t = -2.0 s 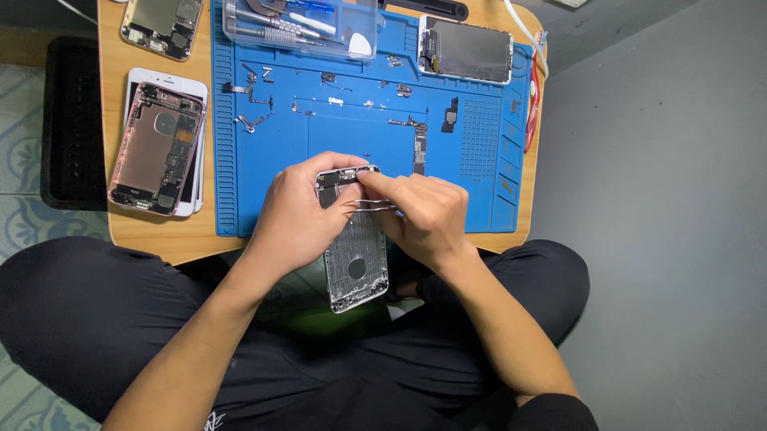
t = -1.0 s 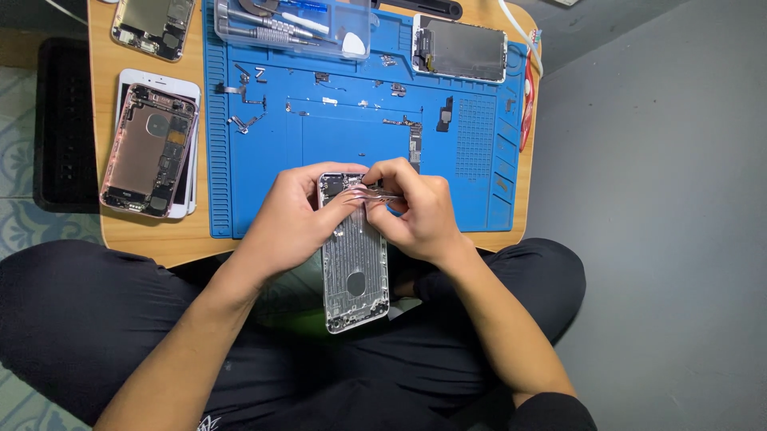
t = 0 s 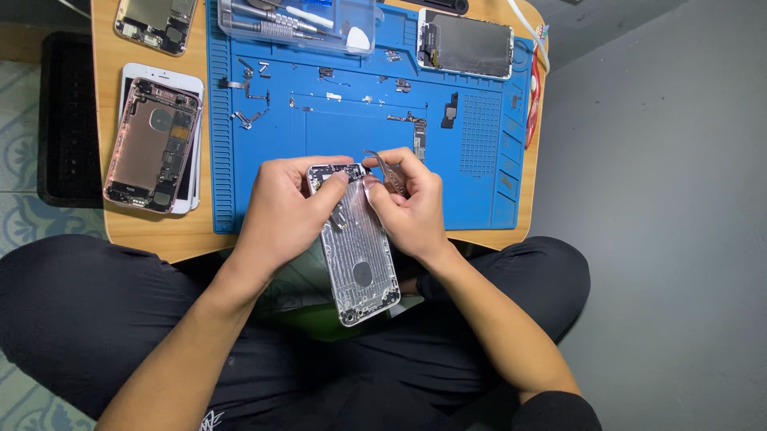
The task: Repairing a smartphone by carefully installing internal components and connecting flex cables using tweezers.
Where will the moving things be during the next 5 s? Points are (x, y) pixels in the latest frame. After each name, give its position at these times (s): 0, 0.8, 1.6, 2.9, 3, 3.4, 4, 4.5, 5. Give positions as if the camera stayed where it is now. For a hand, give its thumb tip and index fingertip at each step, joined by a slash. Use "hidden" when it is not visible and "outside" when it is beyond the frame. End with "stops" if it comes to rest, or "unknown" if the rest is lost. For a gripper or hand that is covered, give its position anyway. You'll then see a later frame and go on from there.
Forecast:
silver phone back housing: (355, 243) (353, 240) (357, 226) (353, 226) (353, 224) (351, 225) (353, 230) stops
left hand: (344, 179)/(355, 163) (350, 189)/(362, 158) (335, 177)/(351, 149) (331, 161)/(334, 167) (332, 165)/(333, 169) (340, 167)/(340, 144) (344, 174)/(350, 156) (347, 164)/(356, 149) (355, 167)/(357, 151)
right hand: (368, 180)/(363, 163) (373, 172)/(368, 158) (381, 167)/(376, 148) (377, 174)/(370, 157) (378, 173)/(372, 156) (382, 170)/(373, 152) (373, 169)/(365, 149) (377, 170)/(369, 150) (379, 171)/(370, 153)

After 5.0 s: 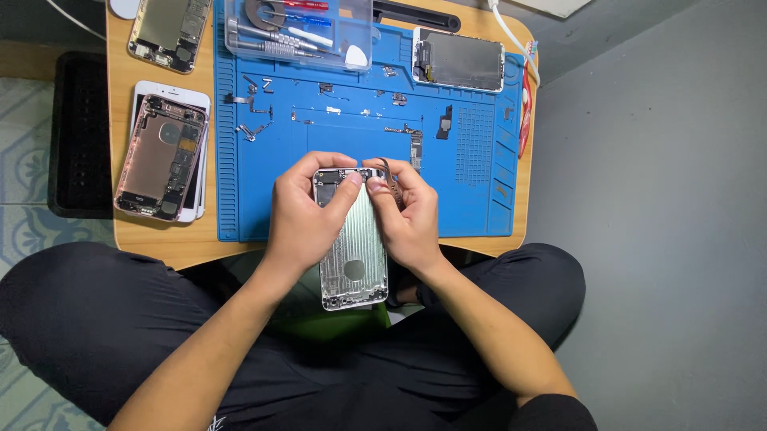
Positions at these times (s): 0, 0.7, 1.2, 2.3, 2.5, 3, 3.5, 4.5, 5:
silver phone back housing: (351, 238) (322, 220) (336, 226) (341, 230) stops
curved metal tweezers: (393, 184) (402, 168) (397, 169) (400, 180) stops
left hand: (353, 176)/(354, 161) (310, 153)/(313, 148) (325, 179)/(333, 162) (346, 171)/(354, 163) (351, 173)/(357, 166) (351, 172)/(355, 167) (351, 173)/(355, 166) (355, 174)/(357, 169) (342, 181)/(355, 173)
right hand: (377, 180)/(367, 163) (395, 167)/(393, 157) (393, 169)/(387, 165) (388, 174)/(380, 172) (391, 172)/(384, 168) (387, 173)/(379, 173) (383, 174)/(375, 172) (384, 173)/(377, 170) (390, 167)/(381, 166)

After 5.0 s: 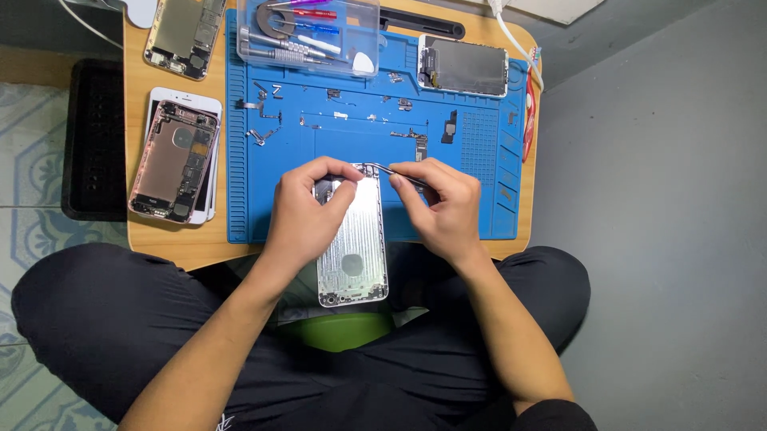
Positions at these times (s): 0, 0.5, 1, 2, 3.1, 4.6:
curved metal tweezers: (407, 178) (387, 179) (386, 182) (393, 185) stops
right hand: (397, 171)/(388, 170) (391, 176)/(378, 180) (389, 179)/(378, 182) (392, 183)/(385, 183) stops

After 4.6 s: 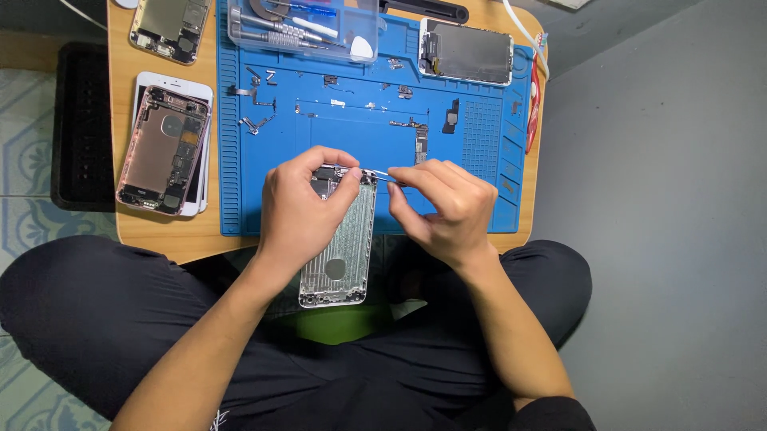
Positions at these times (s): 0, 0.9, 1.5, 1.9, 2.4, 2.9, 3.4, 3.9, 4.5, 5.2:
left hand: (352, 176)/(356, 172) (352, 182)/(357, 175) (354, 180)/(359, 176) (356, 181)/(358, 177) (335, 176)/(356, 174) (353, 184)/(361, 174) stops

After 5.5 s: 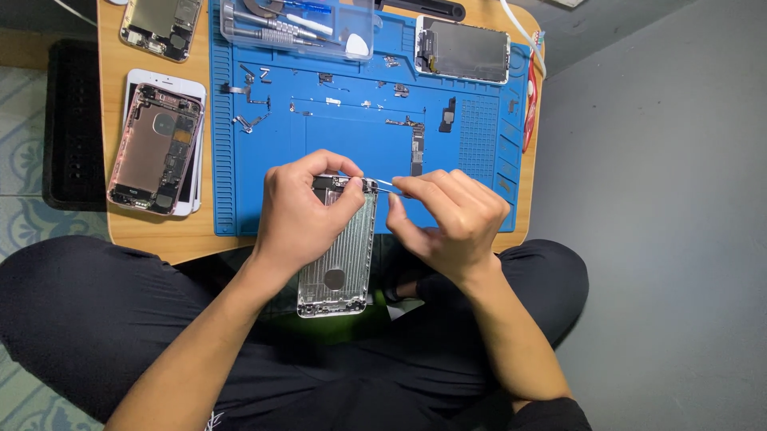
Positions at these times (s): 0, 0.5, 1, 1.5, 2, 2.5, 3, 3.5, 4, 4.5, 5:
silver phone back housing: (338, 247) (337, 247) (336, 247) (334, 258) (334, 244) (343, 187) (340, 168) (318, 139) (321, 136) (338, 140) (355, 134)
curved metal tweezers: (394, 188) (393, 189) (394, 188) (426, 177) (403, 181) (420, 167) (423, 154) (425, 152) (367, 191) (371, 195) (374, 195)
left hand: (355, 186)/(361, 181) (354, 188)/(360, 183) (353, 186)/(359, 181) (345, 180)/(355, 182) (336, 176)/(337, 156) (347, 202)/(352, 142) (357, 195)/(360, 140) (319, 172)/(351, 133) (324, 174)/(354, 128) (319, 198)/(343, 83) (361, 186)/(370, 110)
right hand: (394, 187)/(392, 185) (397, 187)/(391, 189) (396, 185)/(391, 188) (408, 174)/(405, 169) (366, 188)/(384, 211) (390, 165)/(400, 198) (410, 154)/(393, 167) (434, 147)/(419, 147) (349, 186)/(349, 178) (353, 179)/(352, 179) (363, 183)/(346, 187)

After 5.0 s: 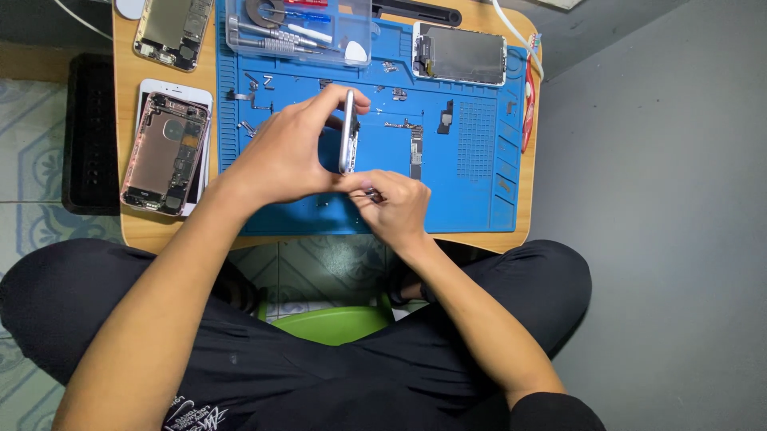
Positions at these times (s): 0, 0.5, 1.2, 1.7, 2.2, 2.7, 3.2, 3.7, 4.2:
silver phone back housing: (349, 134) (326, 133) (324, 130) (325, 131) (316, 128) (323, 121) (314, 107) (339, 101) (346, 100)
curved metal tweezers: (372, 194) (370, 169) (356, 177) (354, 176) (351, 174) (352, 173) (371, 166) (391, 196) (391, 200)
left hand: (356, 185)/(362, 111) (332, 190)/(347, 114) (329, 187)/(349, 115) (329, 184)/(350, 113) (318, 166)/(308, 172) (318, 156)/(310, 164) (319, 153)/(308, 143) (348, 164)/(348, 120) (355, 170)/(355, 136)
right hand: (360, 182)/(343, 187) (368, 169)/(366, 166) (355, 176)/(343, 166) (352, 174)/(344, 168) (354, 178)/(341, 171) (357, 179)/(343, 172) (363, 168)/(357, 156) (359, 189)/(362, 175) (355, 193)/(364, 182)

